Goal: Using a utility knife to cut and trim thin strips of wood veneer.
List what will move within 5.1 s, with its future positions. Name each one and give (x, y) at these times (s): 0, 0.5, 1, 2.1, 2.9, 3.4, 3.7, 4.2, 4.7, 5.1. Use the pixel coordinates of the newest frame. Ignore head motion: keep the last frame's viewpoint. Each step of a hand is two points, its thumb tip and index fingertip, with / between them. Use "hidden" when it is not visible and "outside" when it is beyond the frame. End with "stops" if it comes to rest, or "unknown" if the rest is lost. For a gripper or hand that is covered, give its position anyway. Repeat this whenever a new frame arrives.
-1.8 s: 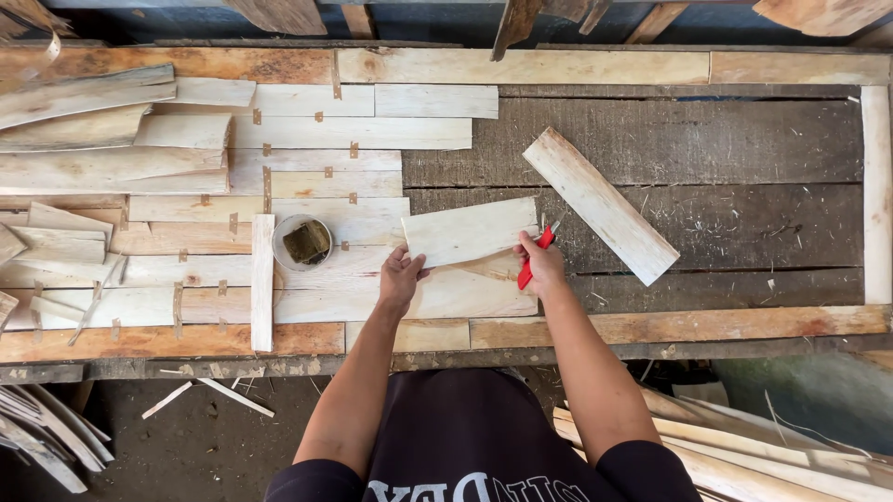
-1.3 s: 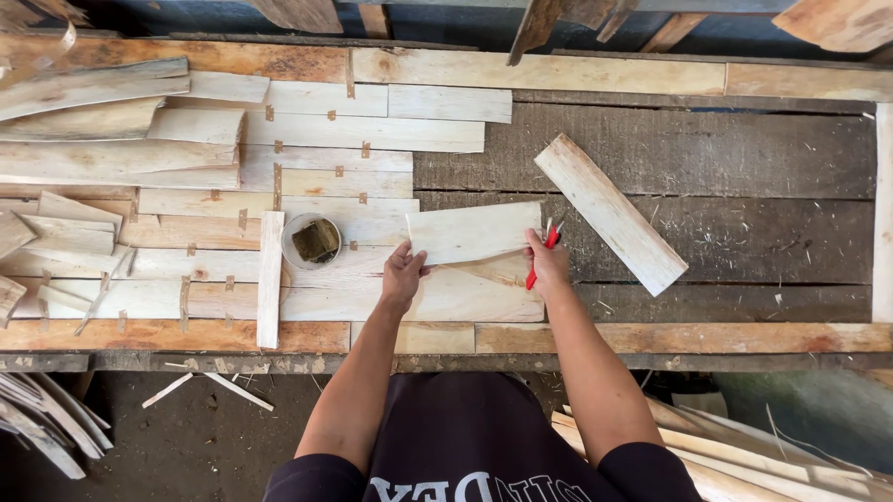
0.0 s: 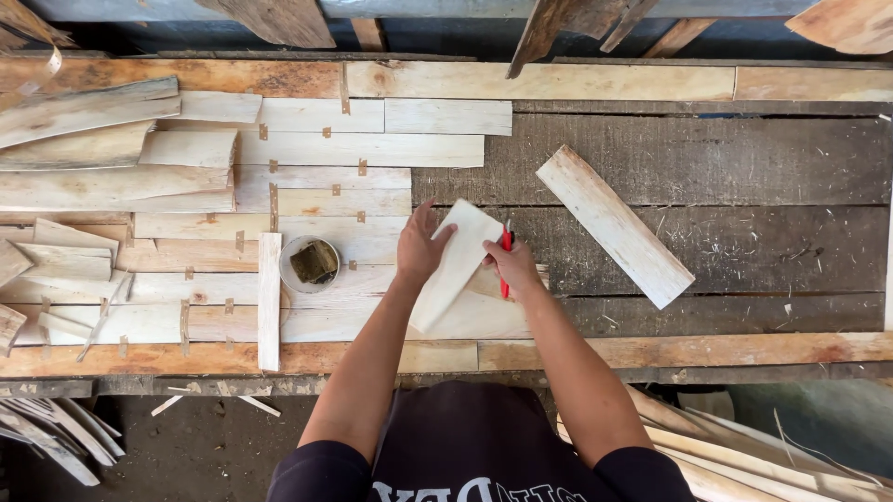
short pale veneer piece: (455, 265) (445, 235) (448, 230) (440, 228) (439, 229) (440, 226) (440, 226) (451, 223) (473, 216) (478, 226)
red utility knife: (507, 258) (506, 263) (533, 266) (513, 233) (509, 232) (511, 239) (523, 242) (543, 248) (556, 243) (556, 243)
left hand: (456, 228)/(431, 199) (471, 261)/(479, 216) (467, 253)/(488, 212) (478, 251)/(501, 228) (478, 251)/(500, 229) (470, 249)/(501, 228) (483, 251)/(498, 228) (490, 255)/(504, 211) (508, 250)/(525, 204) (514, 257)/(531, 215)
right hand: (484, 245)/(486, 249) (492, 245)/(490, 248) (533, 244)/(531, 249) (511, 247)/(524, 216) (508, 247)/(521, 215) (509, 257)/(520, 225) (517, 259)/(531, 227) (542, 260)/(555, 228) (555, 255)/(569, 223) (553, 258)/(569, 222)

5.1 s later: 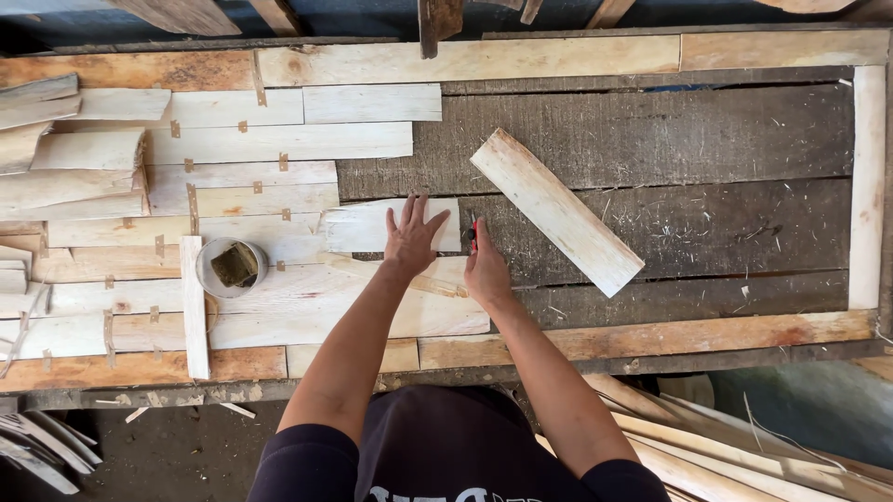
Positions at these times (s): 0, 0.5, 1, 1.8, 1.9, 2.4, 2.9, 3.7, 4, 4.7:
red utility knife: (474, 238) (464, 235) (455, 233) (452, 234) (453, 234) (454, 231) (451, 236) (450, 251) (450, 252) (449, 264)
right hand: (472, 254)/(486, 216) (463, 247)/(474, 210) (454, 247)/(467, 210) (452, 247)/(461, 215) (452, 248)/(461, 216) (456, 242)/(465, 208) (450, 248)/(459, 213) (451, 264)/(458, 227) (449, 273)/(458, 235) (446, 282)/(460, 246)

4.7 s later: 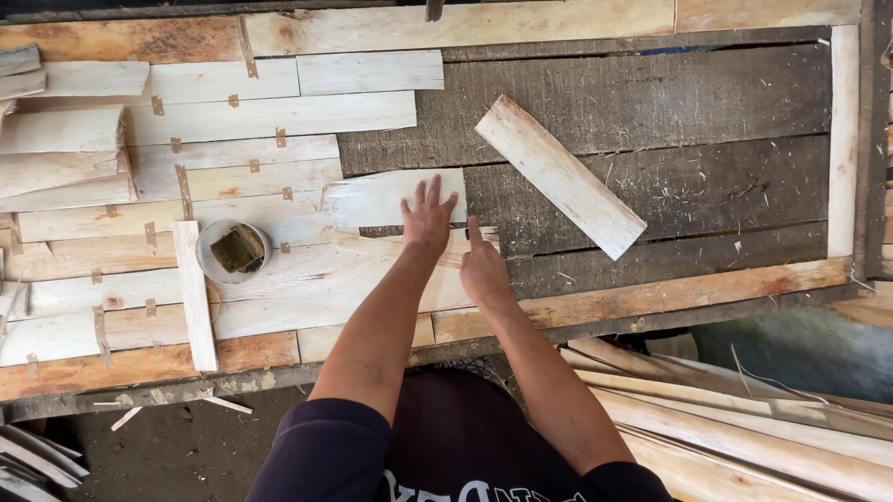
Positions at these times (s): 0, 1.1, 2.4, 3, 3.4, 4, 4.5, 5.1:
red utility knife: (469, 234) (470, 206) (469, 236) (477, 213) (471, 204) (469, 207) (475, 224) (468, 202)
right hand: (467, 253)/(478, 215) (468, 222)/(480, 185) (467, 258)/(477, 218) (477, 234)/(488, 195) (471, 224)/(482, 184) (469, 226)/(476, 187) (472, 247)/(484, 208) (469, 220)/(479, 181)

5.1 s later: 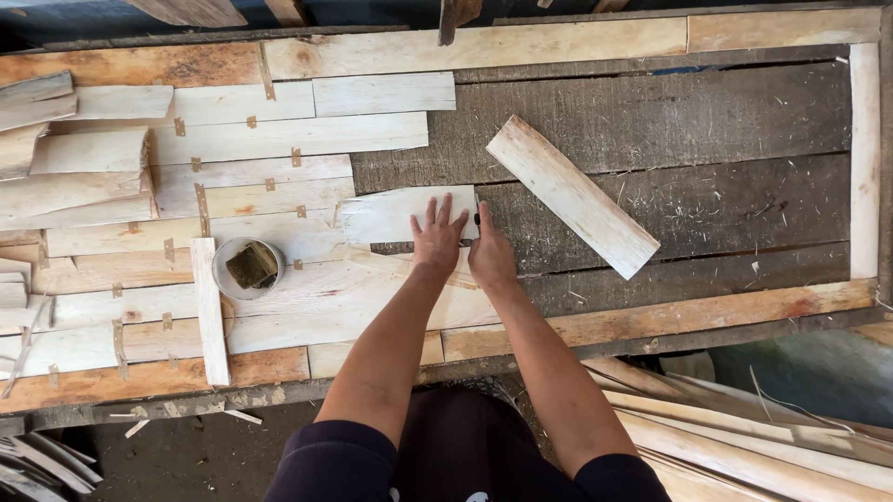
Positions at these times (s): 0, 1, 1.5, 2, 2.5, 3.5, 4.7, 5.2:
red utility knife: (477, 220) (486, 246) (477, 226) (477, 237) (481, 264) (477, 235) (479, 259) (479, 257)
left hand: (447, 240)/(466, 210) (446, 241)/(464, 211) (439, 241)/(464, 211) (444, 240)/(463, 211) (442, 238)/(463, 210) (463, 241)/(463, 211) stops
right hand: (478, 238)/(488, 200) (486, 268)/(495, 229) (476, 245)/(487, 208) (477, 254)/(485, 215) (482, 283)/(491, 248) (477, 253)/(487, 217) (478, 278)/(490, 239) (481, 279)/(490, 240)

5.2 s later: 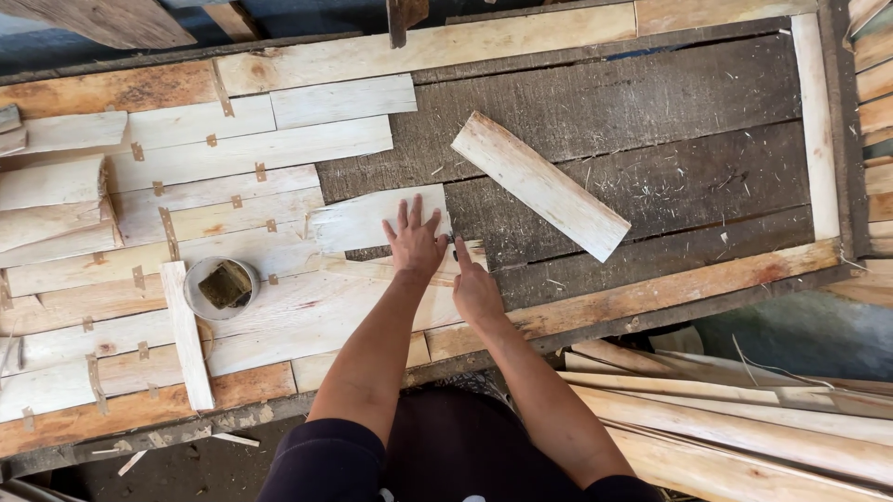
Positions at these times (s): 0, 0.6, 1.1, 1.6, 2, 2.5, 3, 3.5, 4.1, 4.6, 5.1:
red utility knife: (456, 255) (455, 259) (493, 241) (526, 249) (523, 249) (525, 247) (509, 229) (484, 220) (463, 228) (458, 230) (454, 236)
left hand: (443, 238)/(437, 211) (443, 236)/(437, 209) (442, 241)/(437, 210) (440, 247)/(424, 191) (438, 247)/(422, 192) (439, 245)/(426, 195) (437, 242)/(423, 182) (440, 238)/(447, 217) stops
right hand: (459, 276)/(464, 237) (456, 282)/(461, 243) (493, 251)/(501, 233) (485, 232)/(486, 215) (468, 230)/(467, 215) (496, 228)/(503, 205) (507, 245)/(515, 218) (484, 235)/(491, 205) (463, 242)/(469, 208) (462, 249)/(465, 211) (459, 252)/(463, 214)

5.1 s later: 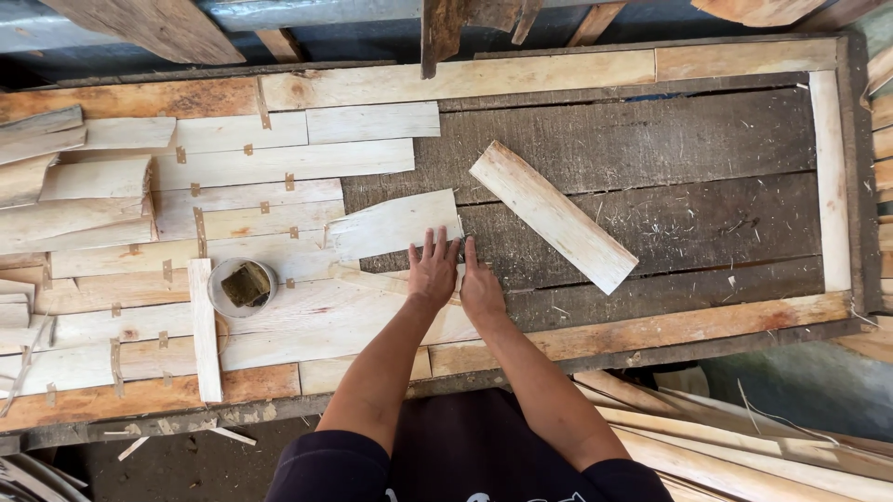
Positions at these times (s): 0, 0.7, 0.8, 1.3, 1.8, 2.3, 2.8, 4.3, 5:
short pale veneer piece: (395, 226) (397, 224) (398, 224) (399, 229) (401, 228) (401, 231) (399, 233) (355, 376) (343, 369)
red utility knife: (465, 255) (494, 261) (504, 258) (532, 239) stops
left hand: (454, 266)/(456, 236) (453, 264)/(457, 237) (453, 263)/(458, 238) (435, 256)/(436, 232) (435, 259)/(423, 197) (418, 232)/(408, 196) (411, 227)/(404, 202) (326, 368)/(322, 363) (311, 368)/(307, 364)
right hand: (469, 271)/(476, 235) (491, 277)/(499, 259) (503, 266)/(511, 259) (464, 241)/(472, 232) (470, 228)/(474, 220) (470, 194)/(471, 189) (464, 195)/(460, 185) (416, 315)/(412, 298) (401, 361)/(400, 352)

